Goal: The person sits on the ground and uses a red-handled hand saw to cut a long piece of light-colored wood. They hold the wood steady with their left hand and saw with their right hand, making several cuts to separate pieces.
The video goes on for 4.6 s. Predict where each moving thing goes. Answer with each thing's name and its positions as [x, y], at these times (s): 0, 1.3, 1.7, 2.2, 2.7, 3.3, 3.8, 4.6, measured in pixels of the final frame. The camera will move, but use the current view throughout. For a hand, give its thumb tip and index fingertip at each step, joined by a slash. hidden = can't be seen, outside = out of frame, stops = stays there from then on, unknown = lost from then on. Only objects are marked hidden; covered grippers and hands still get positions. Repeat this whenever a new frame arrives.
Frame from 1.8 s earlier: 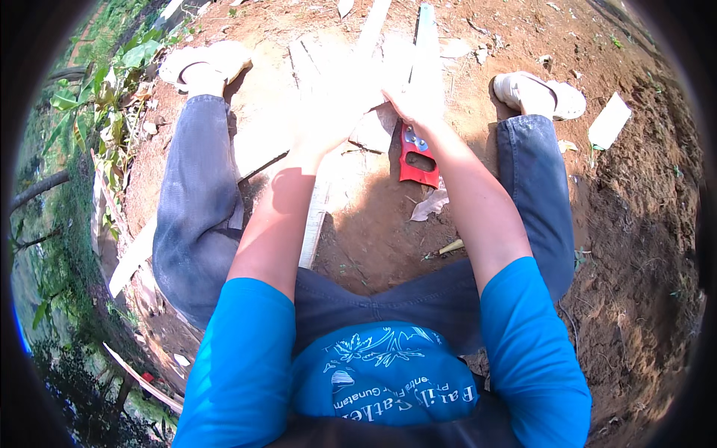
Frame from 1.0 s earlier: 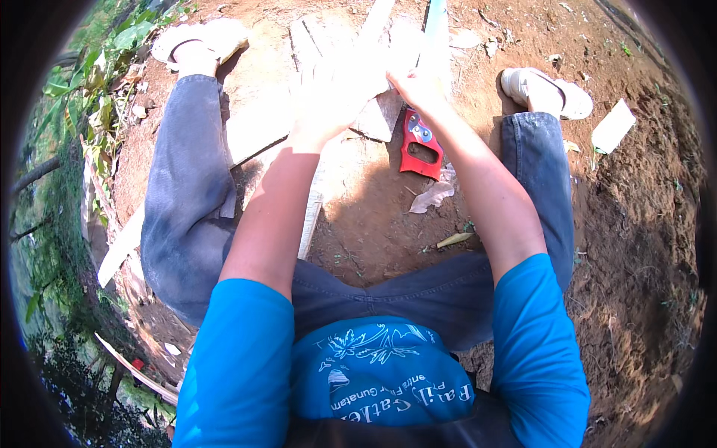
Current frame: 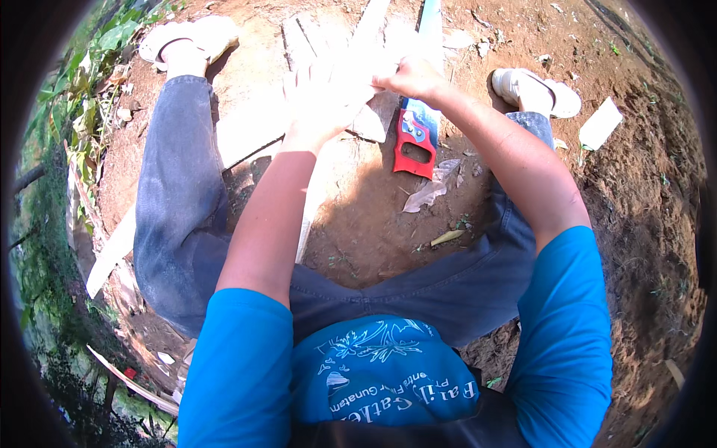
red-handled hand saw: [426, 62] [434, 100] [420, 84] [403, 90] [420, 141] [415, 118] [412, 122] [520, 219]
wide wooden plank: [251, 132] [251, 128] [248, 127] [245, 123] [239, 129] [252, 125] [226, 130] [230, 132]
left hand: [364, 94]/[342, 58] [368, 90]/[349, 64] [365, 94]/[347, 60] [359, 88]/[343, 54] [365, 79]/[356, 55] [371, 63]/[342, 29] [307, 110]/[290, 67] [300, 101]/[291, 84]
right hand: [363, 71]/[374, 71] [401, 159]/[411, 155] [422, 134]/[417, 147] [409, 139]/[406, 154] [433, 204]/[432, 221] [426, 163]/[432, 191] [414, 179]/[415, 196] [476, 227]/[466, 232]

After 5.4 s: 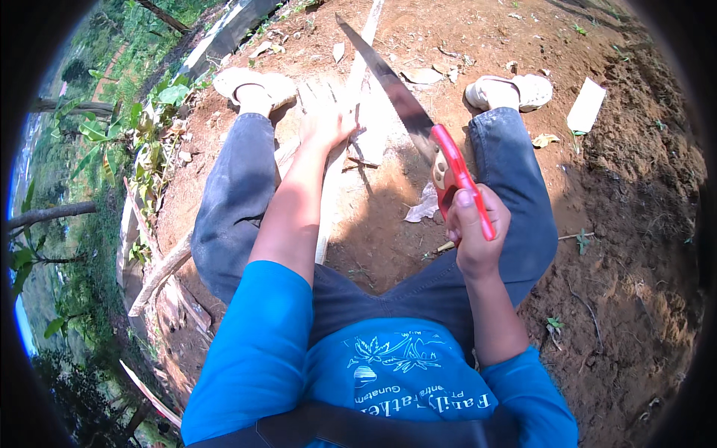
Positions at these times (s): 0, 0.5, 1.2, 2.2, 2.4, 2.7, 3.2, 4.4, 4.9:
red-handled hand saw: [412, 114] [366, 98] [397, 157] [396, 109] [360, 104] [361, 101] [398, 155] [403, 134] [454, 120]
right hand: [473, 185]/[459, 201] [394, 147]/[398, 157] [422, 230]/[434, 247] [440, 168]/[441, 185] [391, 155]/[398, 169] [384, 153]/[392, 165] [422, 226]/[436, 247] [437, 188]/[441, 213] [532, 192]/[514, 213]

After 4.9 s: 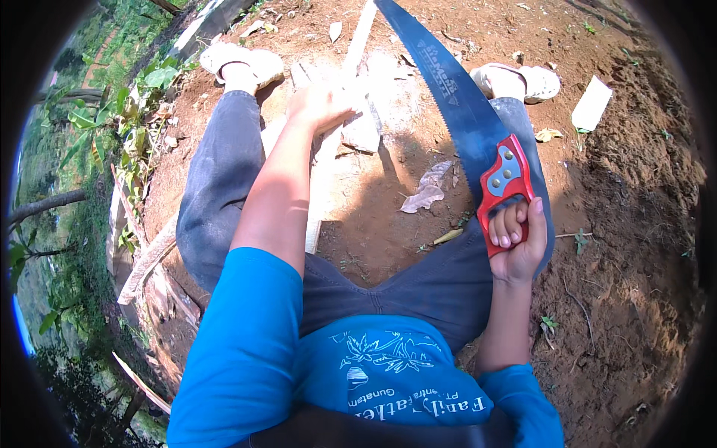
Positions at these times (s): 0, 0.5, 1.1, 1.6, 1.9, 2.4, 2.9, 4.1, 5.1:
red-handled hand saw: [465, 112] [415, 79] [402, 70] [396, 87] [396, 90] [422, 101] [420, 100] [415, 87] [418, 99]
left hand: [348, 106]/[332, 99] [343, 99]/[331, 100] [381, 73]/[384, 73] [324, 44]/[332, 48] [286, 33]/[294, 38] [244, 32]/[258, 32] [314, 47]/[327, 47] [386, 87]/[392, 92] [315, 47]/[330, 47]
right hand: [542, 196]/[522, 216] [500, 146]/[477, 161] [499, 145]/[475, 163] [511, 168]/[486, 191] [525, 180]/[500, 204] [550, 196]/[528, 217] [532, 176]/[512, 197] [507, 165]/[483, 181] [535, 209]/[498, 224]

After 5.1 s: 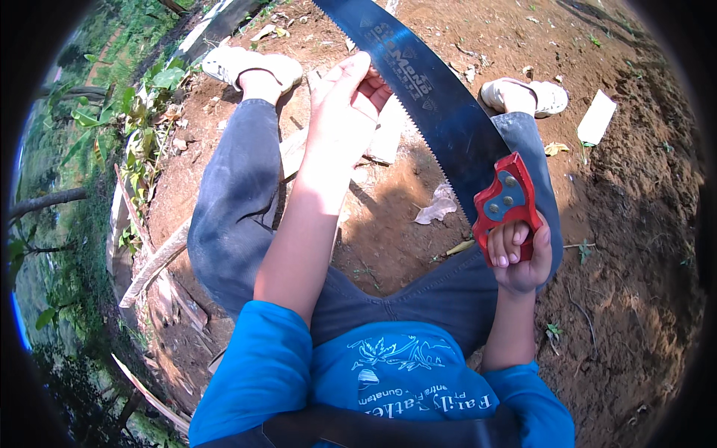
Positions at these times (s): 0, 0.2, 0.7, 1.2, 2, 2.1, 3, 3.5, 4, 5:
red-handled hand saw: [448, 118] [436, 115] [421, 124] [419, 153] [399, 105] [395, 106] [401, 112] [397, 122] [408, 131] [405, 110]
left hand: [352, 57]/[367, 60] [337, 52]/[351, 54] [296, 44]/[303, 47] [250, 51]/[257, 49] [357, 114]/[338, 96] [353, 112]/[337, 99] [356, 104]/[341, 91] [352, 94]/[331, 74] [363, 99]/[351, 78] [370, 85]/[336, 63]
right hand: [551, 227]/[517, 240] [546, 234]/[511, 243] [545, 246]/[513, 256] [554, 268]/[527, 279] [419, 148]/[419, 163] [413, 152]/[416, 166] [414, 164]/[422, 181] [415, 189]/[423, 198] [432, 169]/[431, 182] [444, 161]/[449, 181]

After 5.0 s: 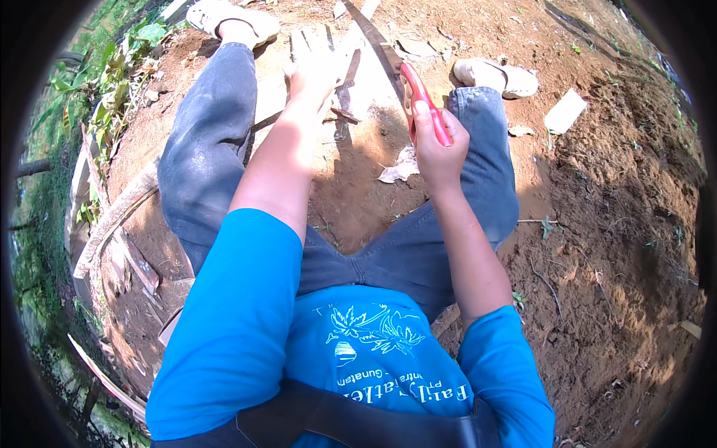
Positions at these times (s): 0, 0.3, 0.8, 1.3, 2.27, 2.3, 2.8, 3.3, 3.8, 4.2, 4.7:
red-handled hand saw: [390, 60] [383, 64] [397, 89] [385, 58] [391, 62] [390, 59] [387, 84] [391, 73] [423, 81] [398, 90] [399, 81]
left hand: [356, 47]/[327, 24] [343, 52]/[327, 29] [345, 62]/[333, 39] [345, 48]/[324, 30] [339, 76]/[327, 56] [337, 78]/[326, 55] [338, 77]/[323, 42] [346, 86]/[332, 66] [344, 80]/[342, 55] [342, 80]/[339, 53] [345, 83]/[334, 52]
right hand: [420, 109]/[423, 129] [403, 113]/[407, 133] [416, 146]/[422, 165] [398, 93]/[408, 116] [406, 97]/[407, 122] [406, 96]/[407, 121] [383, 137]/[387, 152] [397, 118]/[398, 136] [432, 136]/[431, 159] [410, 149]/[414, 172] [410, 124]/[413, 150]

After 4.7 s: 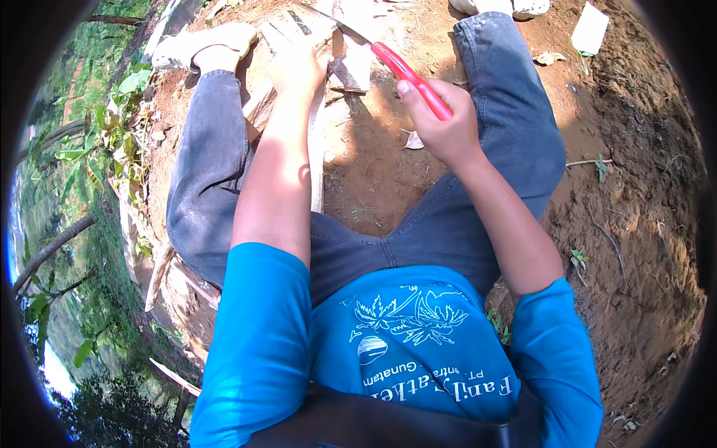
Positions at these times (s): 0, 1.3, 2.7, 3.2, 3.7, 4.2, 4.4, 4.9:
red-handled hand saw: [367, 43] [343, 25] [362, 46] [353, 48] [342, 38] outside [358, 29] [379, 58]
left hand: [328, 58]/[301, 33] [324, 60]/[307, 53] [327, 51]/[307, 31] [323, 62]/[317, 37] [325, 62]/[304, 52] [317, 62]/[309, 43] [323, 60]/[315, 41] [324, 57]/[313, 29]
right hand: [400, 88]/[416, 115] [365, 47]/[384, 65] [397, 84]/[417, 110] [372, 97]/[385, 104] [359, 82]/[371, 97] outside [406, 62]/[419, 96] [424, 113]/[440, 141]

